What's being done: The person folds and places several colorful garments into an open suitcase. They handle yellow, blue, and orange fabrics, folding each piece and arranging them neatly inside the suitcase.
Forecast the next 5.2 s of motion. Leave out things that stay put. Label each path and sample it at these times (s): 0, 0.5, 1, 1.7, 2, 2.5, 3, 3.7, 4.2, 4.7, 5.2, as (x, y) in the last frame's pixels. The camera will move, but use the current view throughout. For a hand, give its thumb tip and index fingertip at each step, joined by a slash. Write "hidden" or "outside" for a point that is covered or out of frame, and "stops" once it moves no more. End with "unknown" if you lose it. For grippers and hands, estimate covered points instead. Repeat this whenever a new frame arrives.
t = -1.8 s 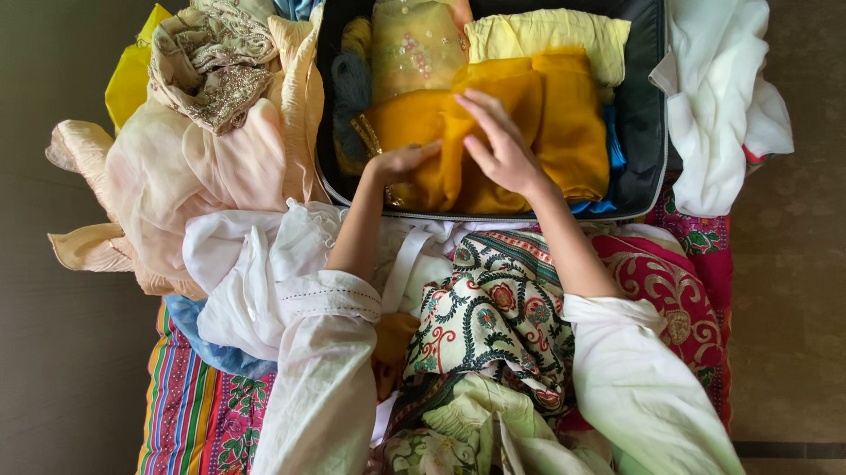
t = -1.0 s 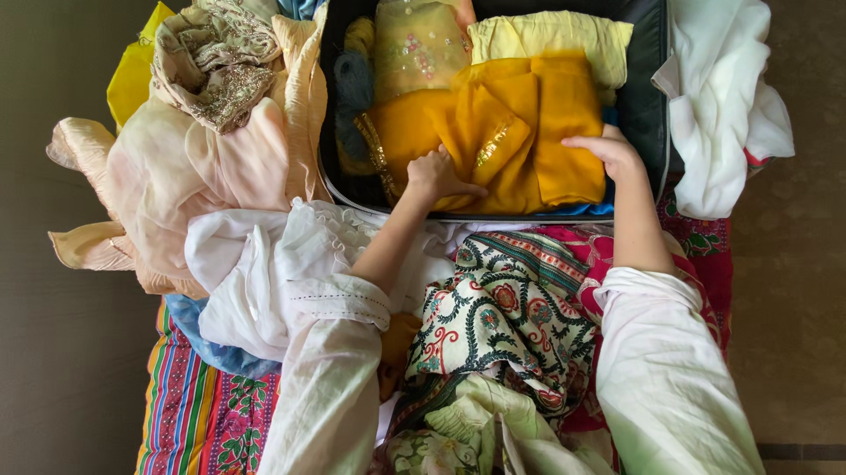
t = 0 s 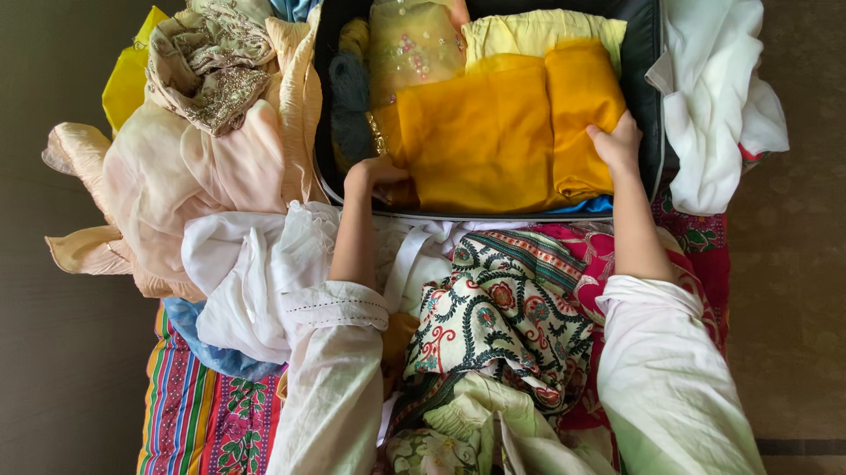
mustard-orange fabric: (502, 132) (493, 131) (474, 135) (473, 139) (472, 138) (467, 147) (467, 153) (505, 120) (500, 121) (484, 122) (486, 128)
left hand: (406, 174)/(397, 174) (506, 166)/(504, 122) (467, 176)/(443, 118) (496, 148)/(492, 109) (498, 136)/(488, 101) (507, 96)/(504, 89) (511, 89)/(511, 68) (488, 142)/(482, 108) (506, 165)/(493, 111) (480, 124)/(459, 104) (476, 138)/(453, 110)
right hand: (590, 129)/(612, 109) (582, 129)/(604, 100) (531, 152)/(541, 108) (532, 136)/(542, 126) (519, 145)/(519, 134) (510, 151)/(514, 128) (511, 151)/(516, 129) (559, 121)/(579, 107) (543, 129)/(560, 102) (489, 142)/(491, 118) (512, 146)/(511, 139)

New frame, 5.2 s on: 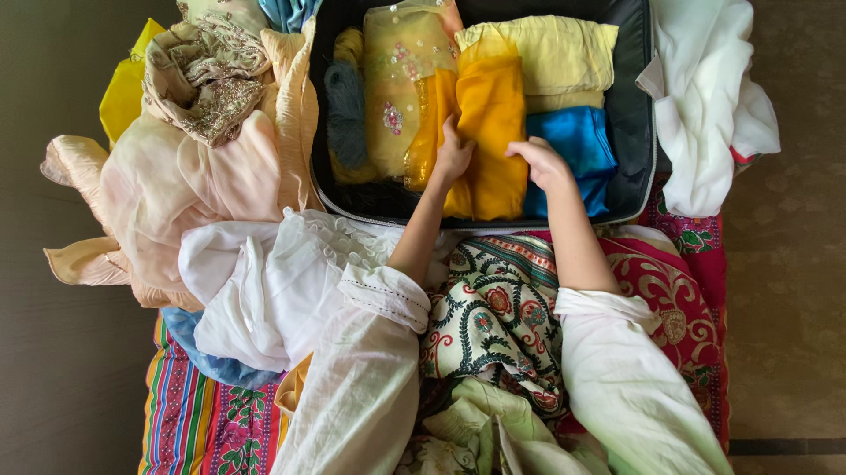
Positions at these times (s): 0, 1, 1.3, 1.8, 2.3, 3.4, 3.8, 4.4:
mustard-orange fabric: (482, 132) (478, 128) (475, 126) (480, 133) (461, 118) (540, 183) stops
left hand: (472, 142)/(449, 114) (462, 121)/(474, 122) (461, 118)/(476, 118) (454, 109)/(479, 111) (440, 104)/(444, 93) (499, 185)/(492, 180) (491, 169)/(459, 186) (493, 202)/(488, 181)
right hand: (508, 151)/(507, 143) (517, 123)/(513, 116) (493, 147)/(486, 133) (499, 149)/(493, 128) (512, 153)/(502, 136) (591, 174)/(600, 169) (587, 182)/(598, 166) (585, 210)/(598, 178)

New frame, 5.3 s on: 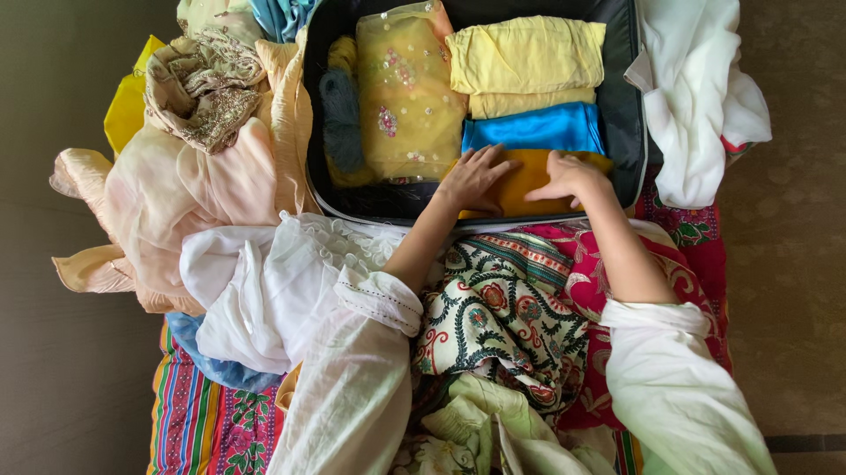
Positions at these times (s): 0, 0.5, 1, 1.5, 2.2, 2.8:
white garment with red, green and gold trim: (697, 96) (697, 96) (697, 96) (700, 91) (588, 127) (569, 130)
left hand: (500, 207)/(515, 158) (492, 218)/(501, 155) (491, 158)/(491, 154) (491, 154)/(490, 152) (476, 151)/(473, 140) (435, 125)/(445, 118)
right hand: (534, 199)/(562, 157) (520, 215)/(550, 159) (612, 120)/(625, 111) (696, 109)/(704, 99) (427, 189)/(427, 181) (534, 145)/(540, 144)

